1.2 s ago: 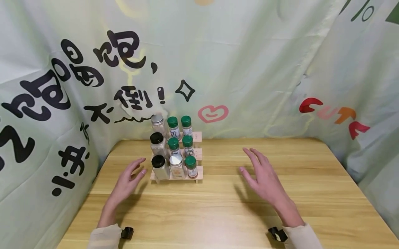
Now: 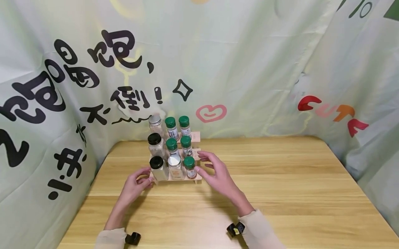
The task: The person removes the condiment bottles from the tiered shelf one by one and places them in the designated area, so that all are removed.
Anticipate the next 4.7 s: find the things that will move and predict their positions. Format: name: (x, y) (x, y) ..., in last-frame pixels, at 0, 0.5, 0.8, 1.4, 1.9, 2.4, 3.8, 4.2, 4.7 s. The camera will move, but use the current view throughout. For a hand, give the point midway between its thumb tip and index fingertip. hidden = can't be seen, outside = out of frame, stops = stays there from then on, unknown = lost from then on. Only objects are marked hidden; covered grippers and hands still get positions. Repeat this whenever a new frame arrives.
green-capped spice bottle with reddish contents: (190, 167) (190, 167) (190, 167) (192, 165) (203, 160) (212, 153) (214, 143) stops
right hand: (199, 161) (192, 163) (191, 163) (194, 162) (206, 156) (216, 149) (219, 139) (224, 136) (224, 139)

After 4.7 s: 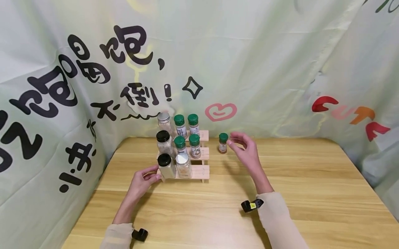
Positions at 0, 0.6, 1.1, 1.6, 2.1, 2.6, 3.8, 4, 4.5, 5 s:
silver-lidded glass spice jar: (183, 165) (183, 165) (183, 165) (183, 165) (184, 165) (183, 165) (194, 163) (202, 161) (217, 154) (228, 149)
right hand: (233, 138) (220, 143) (205, 153) (192, 160) (186, 162) (185, 162) (197, 159) (205, 156) (222, 147) (234, 143)

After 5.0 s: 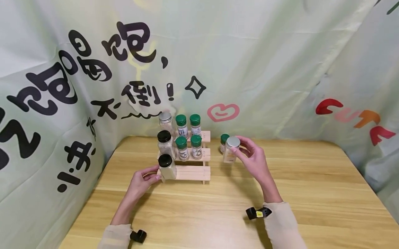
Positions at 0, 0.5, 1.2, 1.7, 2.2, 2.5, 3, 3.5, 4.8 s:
silver-lidded glass spice jar: (231, 150) (240, 148) (243, 144) stops
right hand: (237, 144) (247, 141) (250, 137) (249, 138) (250, 138) (256, 135) (247, 137) (230, 145) (178, 164)

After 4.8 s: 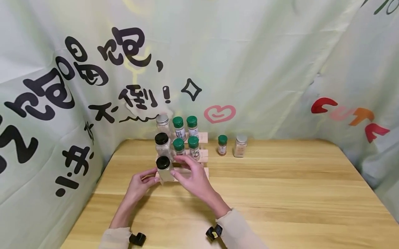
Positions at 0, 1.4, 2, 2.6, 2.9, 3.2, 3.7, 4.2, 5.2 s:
black-lidded jar of pale powder: (165, 169) (164, 170) (167, 172) (182, 171) (193, 170) (203, 167) (218, 163) (234, 156) (257, 151)
right hand: (175, 166) (164, 166) (168, 168) (184, 166) (196, 165) (207, 163) (223, 158) (242, 150) (266, 146)

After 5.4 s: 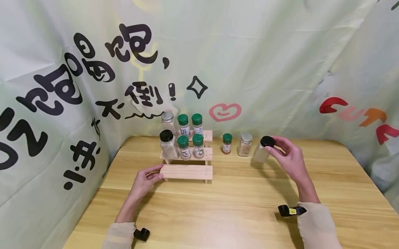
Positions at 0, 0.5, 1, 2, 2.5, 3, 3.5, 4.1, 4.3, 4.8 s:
right hand: (273, 144) (275, 141) (275, 141) (284, 138) (277, 142) (251, 148) (229, 151) (207, 141) (203, 139) (199, 140)

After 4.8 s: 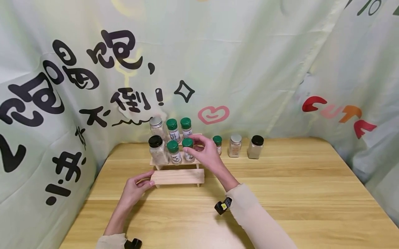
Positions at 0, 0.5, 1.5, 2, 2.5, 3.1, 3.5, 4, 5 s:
green-capped spice bottle with white label: (189, 150) (189, 150) (207, 158) (217, 156) stops
right hand: (189, 143) (190, 144) (209, 153) (219, 151) (221, 152) (220, 154) (221, 154) (223, 148) (192, 151)

